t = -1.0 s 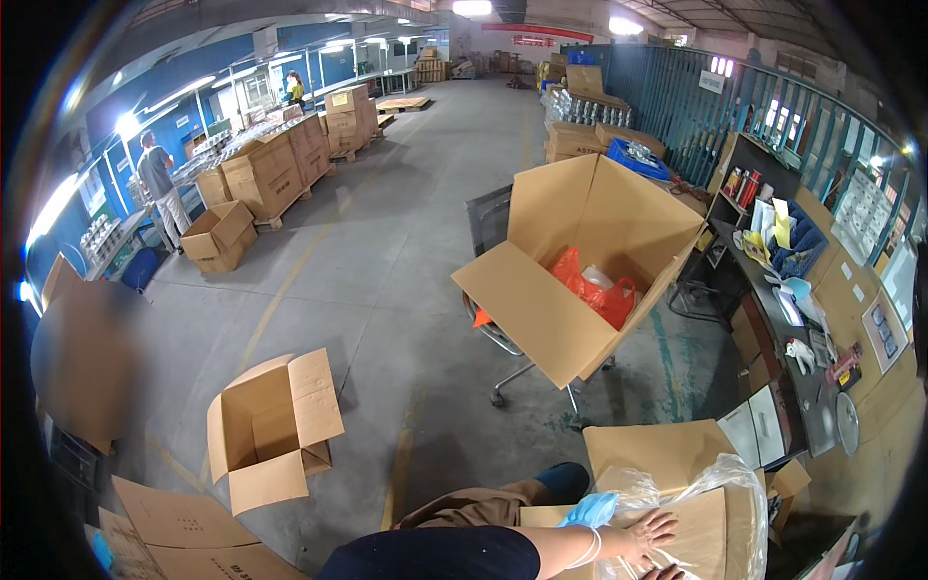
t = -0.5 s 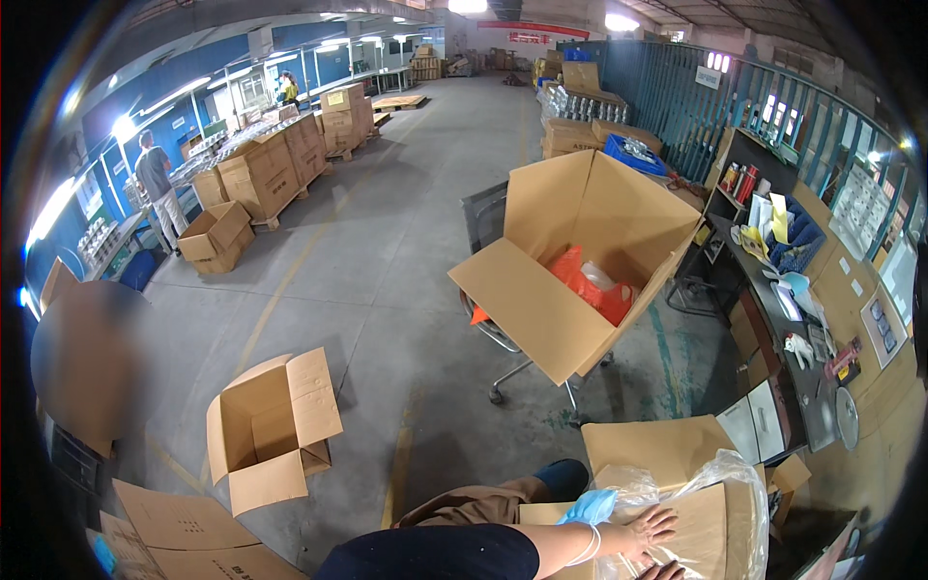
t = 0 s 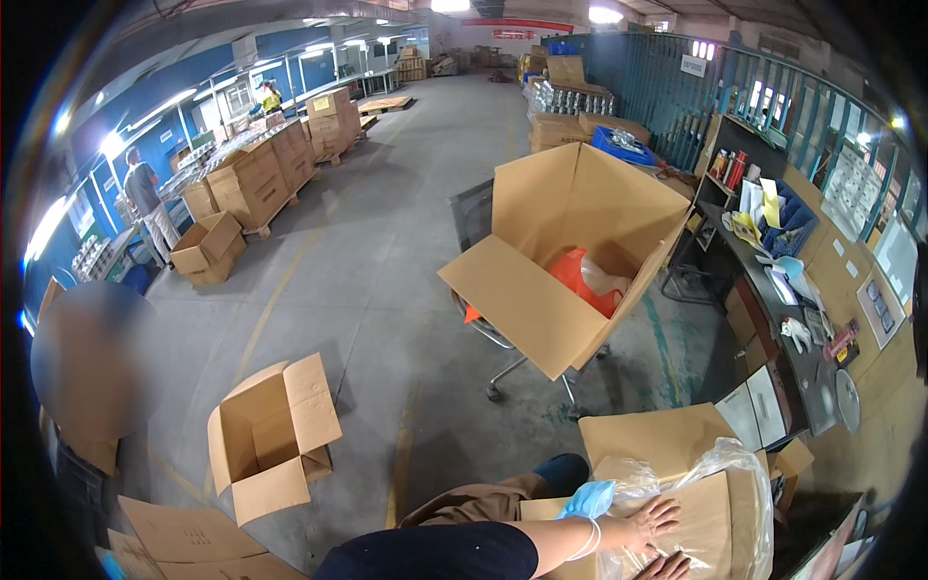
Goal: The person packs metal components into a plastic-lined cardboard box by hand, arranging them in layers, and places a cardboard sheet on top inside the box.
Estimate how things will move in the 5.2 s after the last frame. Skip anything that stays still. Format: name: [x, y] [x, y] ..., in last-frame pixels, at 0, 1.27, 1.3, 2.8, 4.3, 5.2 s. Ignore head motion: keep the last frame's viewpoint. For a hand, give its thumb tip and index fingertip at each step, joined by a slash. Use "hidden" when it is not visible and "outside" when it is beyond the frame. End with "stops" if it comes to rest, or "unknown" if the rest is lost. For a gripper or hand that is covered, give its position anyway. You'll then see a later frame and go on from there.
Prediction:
clear plastic liner bag: [684, 507] [685, 528] [685, 528] [672, 549] [668, 543] [653, 538]
left hand: [653, 558]/[677, 523] [654, 554]/[677, 520] [654, 554]/[677, 520] [643, 543]/[652, 527] [623, 540]/[636, 526] [607, 532]/[633, 515]
right hand: [661, 556]/[680, 553] [663, 557]/[683, 554] [663, 557]/[683, 554] outside outside unknown

